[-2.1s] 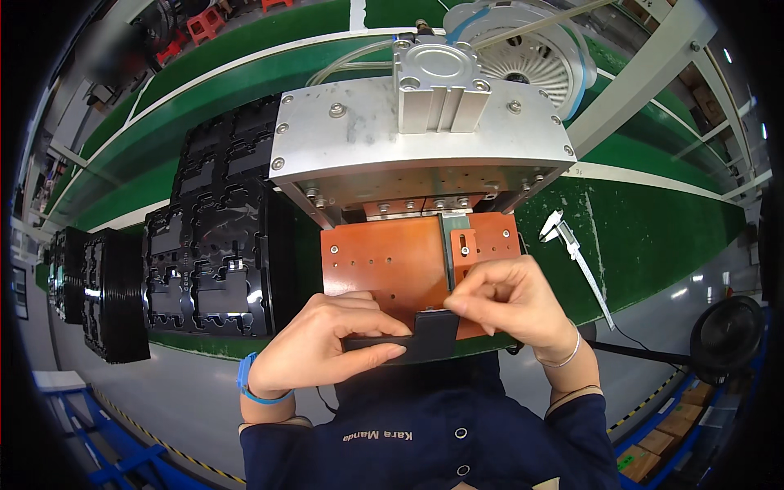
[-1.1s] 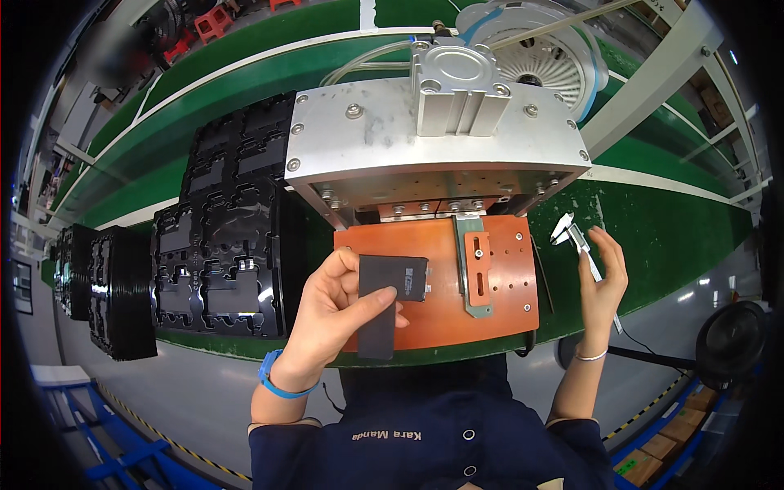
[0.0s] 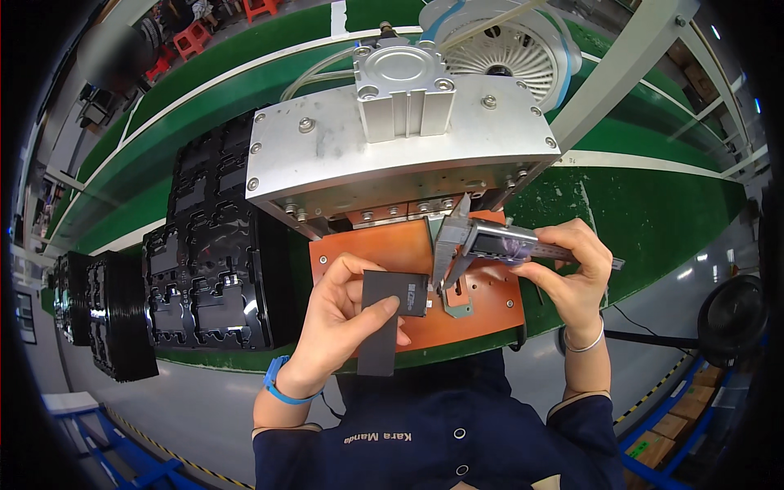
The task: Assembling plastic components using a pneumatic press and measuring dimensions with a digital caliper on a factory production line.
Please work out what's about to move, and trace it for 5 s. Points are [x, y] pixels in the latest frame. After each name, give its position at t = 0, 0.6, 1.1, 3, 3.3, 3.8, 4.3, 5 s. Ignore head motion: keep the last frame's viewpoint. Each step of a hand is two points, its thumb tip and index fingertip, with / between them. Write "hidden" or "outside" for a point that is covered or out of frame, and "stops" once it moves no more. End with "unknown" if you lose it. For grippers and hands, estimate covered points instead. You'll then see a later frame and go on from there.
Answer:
black L-shaped component: [386, 310] [384, 310] [382, 310] [380, 309] [379, 309] [372, 307] [205, 255] [222, 238]
digital caliper: [508, 245] [500, 247] [499, 256] hidden [496, 265] [489, 265] [603, 233] [579, 228]
left hand: [392, 301]/[381, 276] [390, 301]/[379, 278] [388, 300]/[377, 277] [386, 298]/[374, 275] [385, 298]/[372, 276] [380, 297]/[369, 272] [190, 256]/[187, 244] [229, 252]/[216, 234]
right hand: [512, 269]/[537, 235] [504, 268]/[528, 242] [503, 276]/[527, 250] unknown

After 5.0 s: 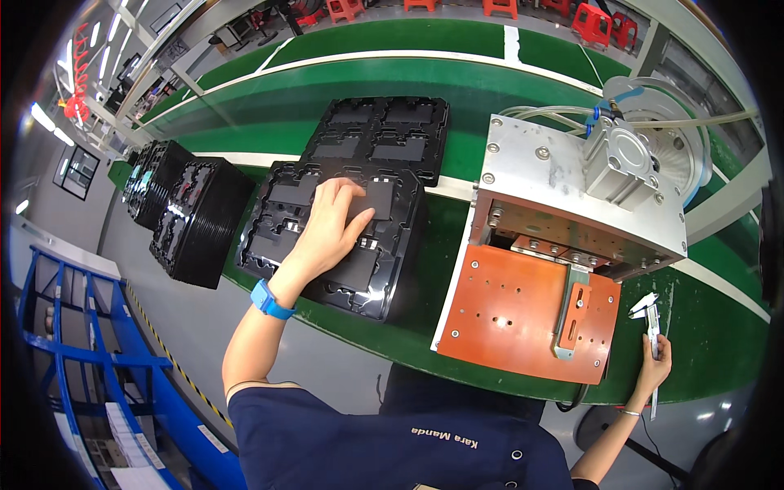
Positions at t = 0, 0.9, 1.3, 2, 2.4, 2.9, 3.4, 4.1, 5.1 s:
black L-shaped component: [353, 268] [337, 270] [522, 340] [519, 339] [520, 340] [520, 338] [522, 326] [540, 287] [538, 290]
left hand: [367, 214]/[361, 193] [349, 270]/[317, 272] [512, 339]/[502, 319] [475, 365]/[504, 349] [475, 363]/[505, 354] [475, 364]/[503, 351] [477, 349]/[508, 335] [500, 313]/[522, 299] [504, 318]/[520, 305]
right hand: [648, 337]/[657, 339] [651, 344]/[663, 336] [550, 347]/[552, 334] [537, 342]/[541, 317] [557, 341]/[557, 324] [562, 348]/[560, 332] [569, 348]/[575, 337] [553, 352]/[557, 339] [555, 354]/[567, 360]

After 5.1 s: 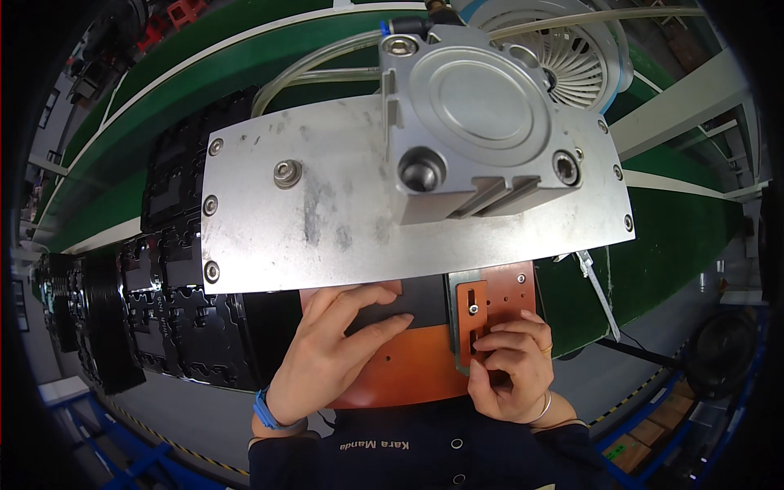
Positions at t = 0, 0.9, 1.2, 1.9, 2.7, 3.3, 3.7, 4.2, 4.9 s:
black L-shaped component: [414, 306] [414, 308] [414, 310] [414, 310] [414, 308] [416, 309] [415, 311] [412, 305] [393, 328]
left hand: [389, 340]/[401, 323] [386, 341]/[404, 323] [373, 343]/[406, 320] [382, 342]/[407, 321] [379, 341]/[405, 320] [393, 341]/[408, 325] [392, 341]/[407, 324] [385, 337]/[379, 294] [383, 340]/[376, 308]
right hand: [468, 360]/[484, 366] [424, 384]/[434, 334] [421, 380]/[434, 334] [427, 377]/[440, 335] [441, 371]/[454, 358] [432, 368]/[451, 358] [432, 367]/[450, 361] [433, 362]/[448, 354] [468, 354]/[484, 328]

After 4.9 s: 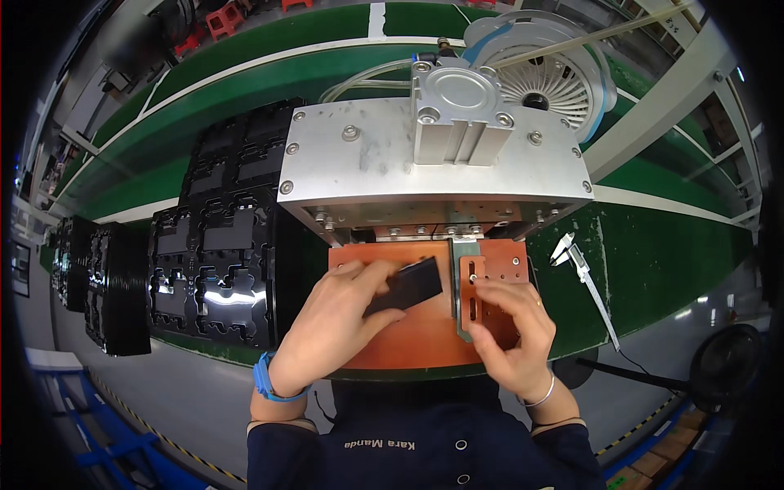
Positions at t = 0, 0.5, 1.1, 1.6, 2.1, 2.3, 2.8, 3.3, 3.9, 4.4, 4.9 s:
black L-shaped component: [404, 288] [424, 361] [301, 318] [225, 294] [230, 305] stops
black L-shaped component: [170, 301] [170, 301] [170, 301] [170, 301] [170, 301] [172, 307] [399, 323] [414, 333] stops
left hand: [394, 309]/[391, 278] [405, 367]/[407, 348] [292, 324]/[292, 309] [226, 299]/[226, 285] [182, 285]/[171, 294] [176, 282]/[161, 301] [399, 316]/[377, 312] [396, 361]/[405, 332] [394, 362]/[405, 334] stops
right hand: [468, 324]/[482, 295] [447, 319]/[442, 321] [509, 298]/[505, 304] [502, 312]/[505, 316] [504, 313]/[507, 318] [502, 316]/[505, 319] [469, 324]/[471, 315] [437, 326]/[426, 304] [430, 320]/[424, 298] [446, 314]/[431, 295] [448, 321]/[426, 304]

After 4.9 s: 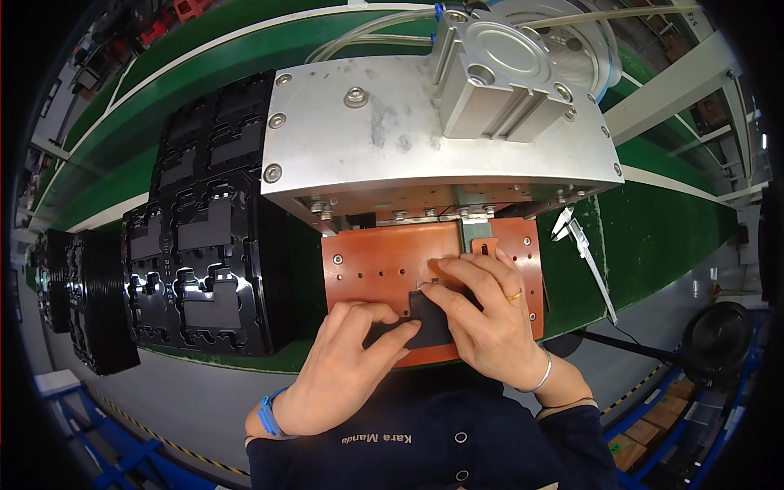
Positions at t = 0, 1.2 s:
black L-shaped component: [420, 325] [432, 312]
left hand: [395, 355]/[413, 325] [393, 341]/[402, 302]
right hand: [454, 308]/[432, 291] [480, 310]/[481, 290]

